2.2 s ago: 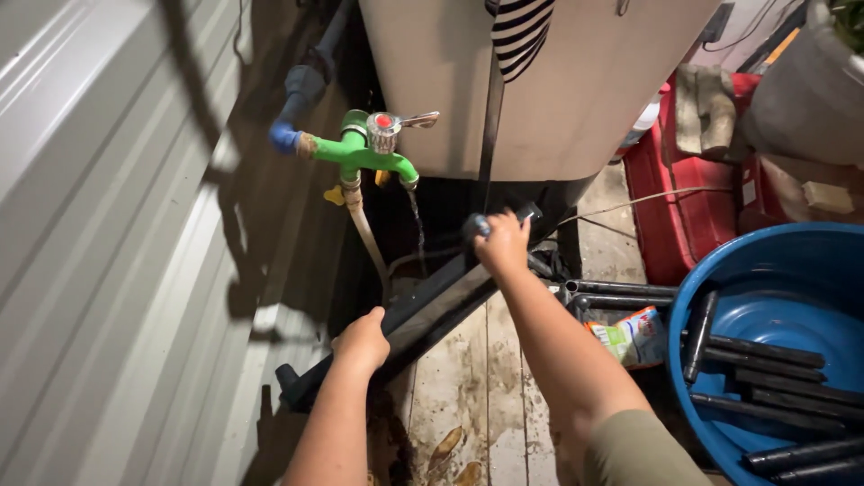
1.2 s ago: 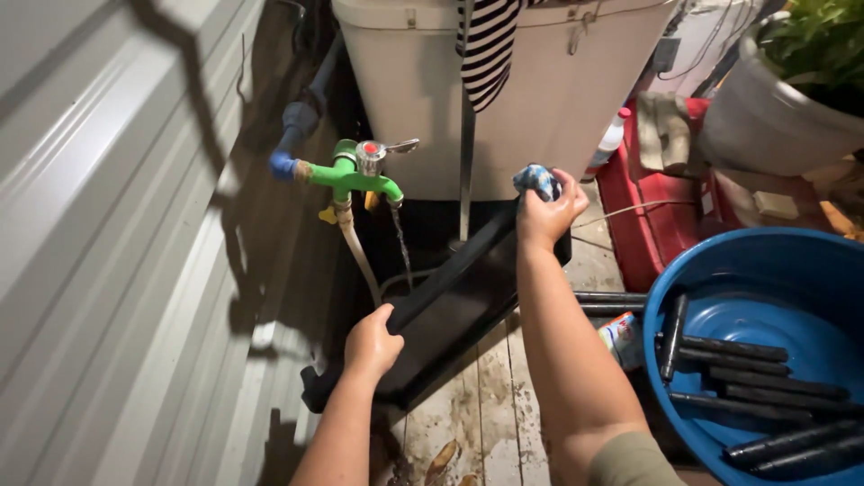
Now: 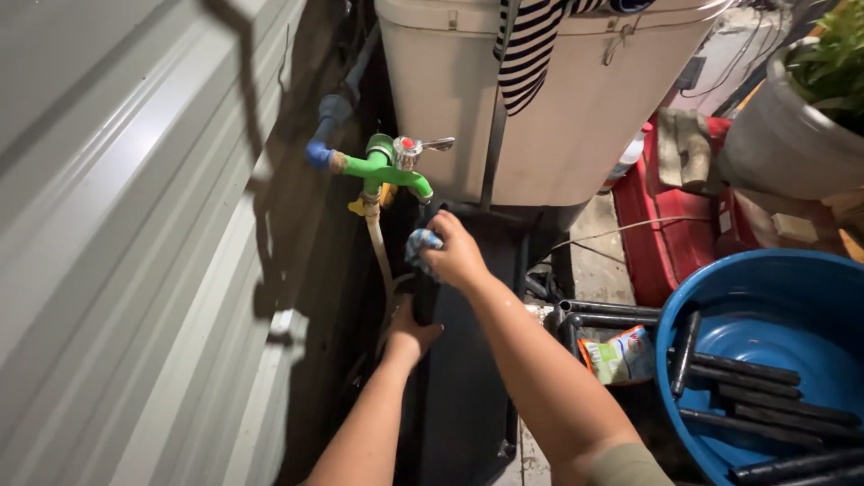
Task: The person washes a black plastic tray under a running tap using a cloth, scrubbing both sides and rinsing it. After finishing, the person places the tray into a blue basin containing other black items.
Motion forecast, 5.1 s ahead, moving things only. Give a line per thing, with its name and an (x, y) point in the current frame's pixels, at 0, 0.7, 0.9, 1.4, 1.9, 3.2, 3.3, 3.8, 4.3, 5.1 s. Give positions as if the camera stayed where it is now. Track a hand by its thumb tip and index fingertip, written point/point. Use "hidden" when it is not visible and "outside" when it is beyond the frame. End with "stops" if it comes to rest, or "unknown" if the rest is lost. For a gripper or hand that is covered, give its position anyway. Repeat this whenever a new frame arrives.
black plastic tray: (463, 354) (467, 358) (469, 357) (463, 341) (460, 326) (427, 314) (434, 300) (474, 287) (483, 281) (486, 340)
blue and white cloth: (423, 246) (426, 237) (470, 206) (536, 210) (531, 217) (510, 313) (504, 306) (509, 329) (551, 352) (505, 382)
left hand: (440, 328)/(414, 286) (435, 308)/(417, 273) (439, 308)/(421, 273) (420, 319)/(414, 289) (354, 278)/(386, 275) (374, 313)/(355, 287) (381, 312)/(364, 294) (400, 309)/(397, 287) (403, 303)/(400, 299) (371, 314)/(369, 310)
right hand: (424, 250)/(430, 235) (430, 238)/(431, 224) (456, 210)/(466, 197) (532, 205)/(537, 203) (537, 208)/(527, 216) (512, 297)/(517, 315) (495, 295)/(494, 304) (522, 300)/(508, 312) (558, 334)/(564, 329) (583, 292)/(577, 305)

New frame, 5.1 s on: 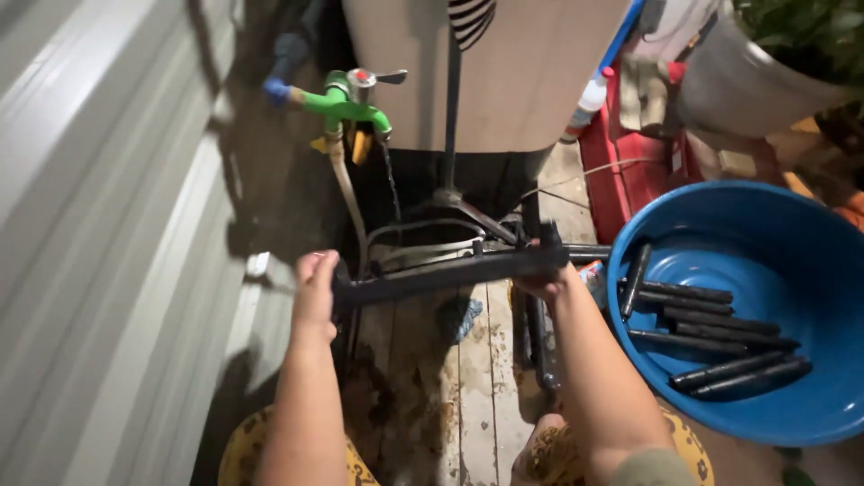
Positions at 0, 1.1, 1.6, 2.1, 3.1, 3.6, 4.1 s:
black plastic tray: (445, 277) (465, 306) (453, 278) (451, 290) (384, 266) (380, 252) (391, 261)
blue and white cloth: (467, 319) hidden hidden hidden hidden (469, 323) (464, 215)
left hand: (331, 251)/(331, 250) (389, 343)/(397, 364) (374, 310)/(367, 321) (361, 258)/(353, 261) (280, 229)/(283, 227) (282, 210)/(284, 211) (306, 204)/(305, 210)
right hand: (538, 232)/(532, 244) (557, 315)/(539, 268) (533, 289)/(534, 285) (528, 286)/(522, 281) (468, 284)/(475, 291) (465, 332)/(467, 326) (455, 231)/(462, 215)

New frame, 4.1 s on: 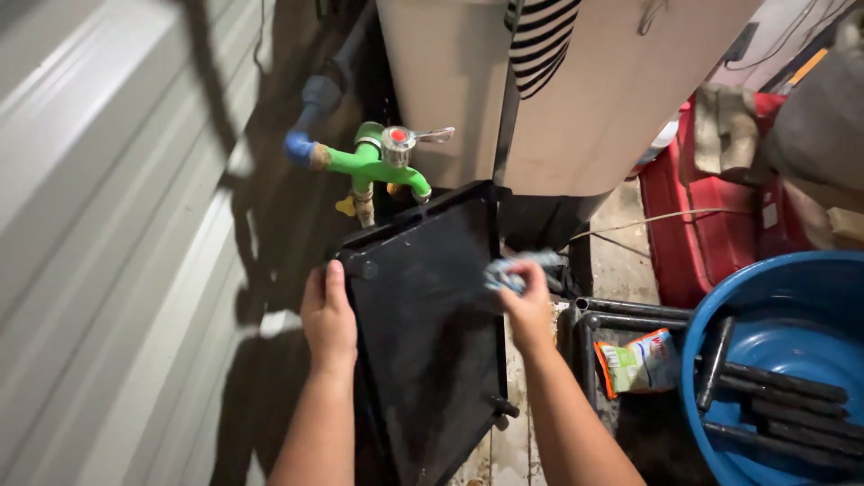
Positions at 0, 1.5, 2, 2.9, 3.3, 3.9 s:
black plastic tray: (427, 331) (425, 349) (421, 334) (436, 343) stops
blue and white cloth: (513, 273) (432, 248) (492, 222) (508, 192) (518, 192) (533, 206)
left hand: (332, 264)/(332, 264) (347, 270)/(349, 269) (353, 276)/(347, 269) (363, 281)/(362, 268) (368, 286)/(370, 275) (371, 277)/(376, 267)
right hand: (501, 290)/(511, 271) (388, 275)/(384, 253) (489, 244)/(497, 225) (509, 200)/(534, 170) (517, 196)/(522, 182) (515, 208)/(537, 203)

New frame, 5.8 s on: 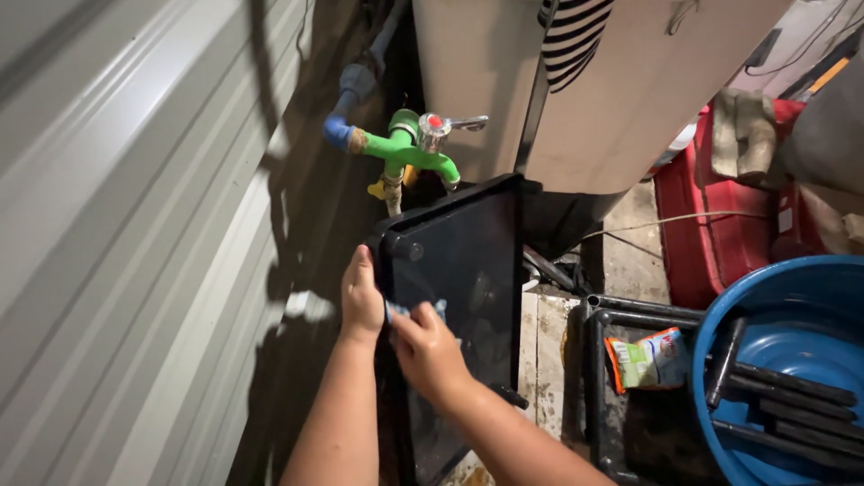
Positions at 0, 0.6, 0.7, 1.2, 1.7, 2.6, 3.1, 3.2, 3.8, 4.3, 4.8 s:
black plastic tray: (456, 321) (468, 326) (466, 325) (473, 328) (454, 326) (474, 319) (464, 319) (462, 319) (465, 321) (467, 322) (460, 318)
blue and white cloth: (416, 313) (415, 262) (417, 277) (446, 259) (473, 219) (469, 224) (466, 213) (477, 227) (481, 232) (520, 272) (521, 285)
left hand: (358, 251)/(377, 244) (380, 248)/(402, 244) (378, 248)/(396, 242) (405, 248)/(406, 243) (405, 254)/(402, 254) (443, 283)/(429, 289) (430, 305)/(415, 278) (430, 307)/(412, 272) (426, 309)/(412, 280) (426, 308)/(405, 271) (407, 317)/(388, 276)
right hand: (398, 338)/(391, 317) (409, 267)/(426, 255) (411, 286)/(418, 269) (441, 263)/(458, 233) (462, 230)/(475, 208) (472, 233)/(477, 222) (467, 222)/(469, 214) (483, 232)/(485, 228) (484, 250)/(486, 234) (518, 277)/(518, 268) (521, 285)/(515, 294)

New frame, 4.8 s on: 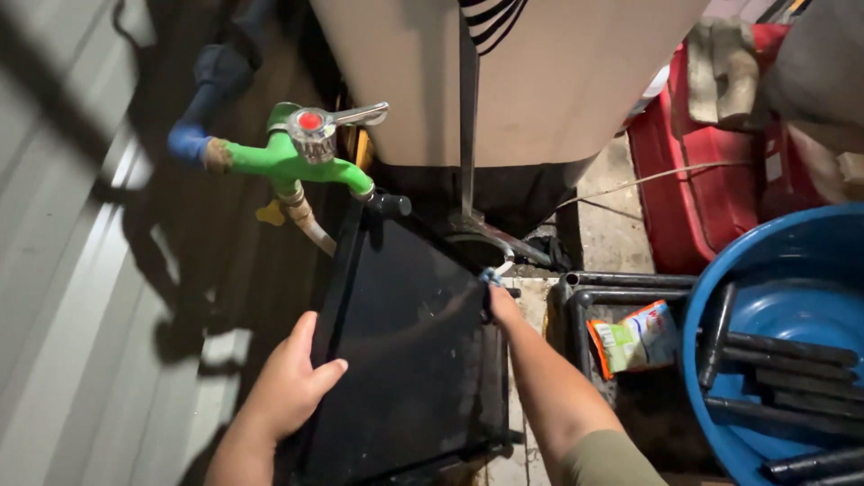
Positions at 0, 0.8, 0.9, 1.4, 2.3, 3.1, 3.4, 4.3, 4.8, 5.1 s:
black plastic tray: (408, 351) (402, 342) (402, 334) (407, 340) (410, 337) (431, 364) (424, 366) (419, 334) (413, 353) (423, 353)
blue and white cloth: (491, 279) (406, 335) (414, 308) (425, 305) (452, 324) (431, 235) (414, 240) (394, 301) (461, 239) (439, 304)
left hand: (340, 362)/(316, 311) (338, 332)/(329, 305) (344, 328)/(335, 300) (352, 324)/(334, 296) (359, 325)/(340, 285) (386, 378)/(350, 310) (372, 384)/(357, 311) (303, 344)/(315, 293) (329, 352)/(328, 343) (367, 360)/(360, 339)
right hand: (491, 281)/(487, 290) (401, 366)/(400, 342) (402, 357)/(402, 325) (419, 340)/(417, 309) (442, 334)/(444, 308) (435, 224)/(433, 222) (419, 240)/(423, 222) (307, 329)/(328, 301) (437, 266)/(437, 244) (405, 347)/(394, 319)

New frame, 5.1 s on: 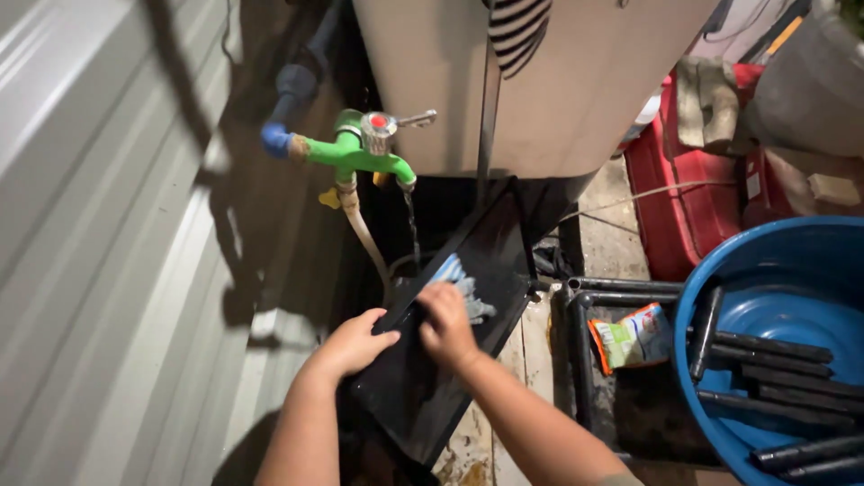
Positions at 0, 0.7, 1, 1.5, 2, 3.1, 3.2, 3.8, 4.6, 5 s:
black plastic tray: (443, 331) (445, 361) (443, 363) (426, 360) (459, 335) (446, 355) (448, 359) (464, 359) (454, 360) (451, 358)
blue and white cloth: (459, 286) (479, 267) (472, 259) (458, 242) (439, 220) (421, 251) (459, 241) (468, 229) (477, 225) (476, 225)
left hand: (395, 335)/(387, 319) (418, 381)/(409, 361) (425, 336)/(421, 321) (428, 343)/(407, 310) (450, 311)/(445, 283) (392, 307)/(394, 276) (392, 314)/(397, 280) (422, 305)/(427, 275) (413, 310)/(417, 273) (409, 317)/(416, 279)
right hand: (428, 324)/(420, 298) (460, 272)/(476, 269) (436, 332)/(442, 325) (422, 272)/(412, 249) (435, 263)/(432, 233) (434, 257)/(429, 242) (459, 241)/(463, 226) (470, 221)/(460, 219) (466, 252)/(475, 227) (469, 241)/(476, 230)

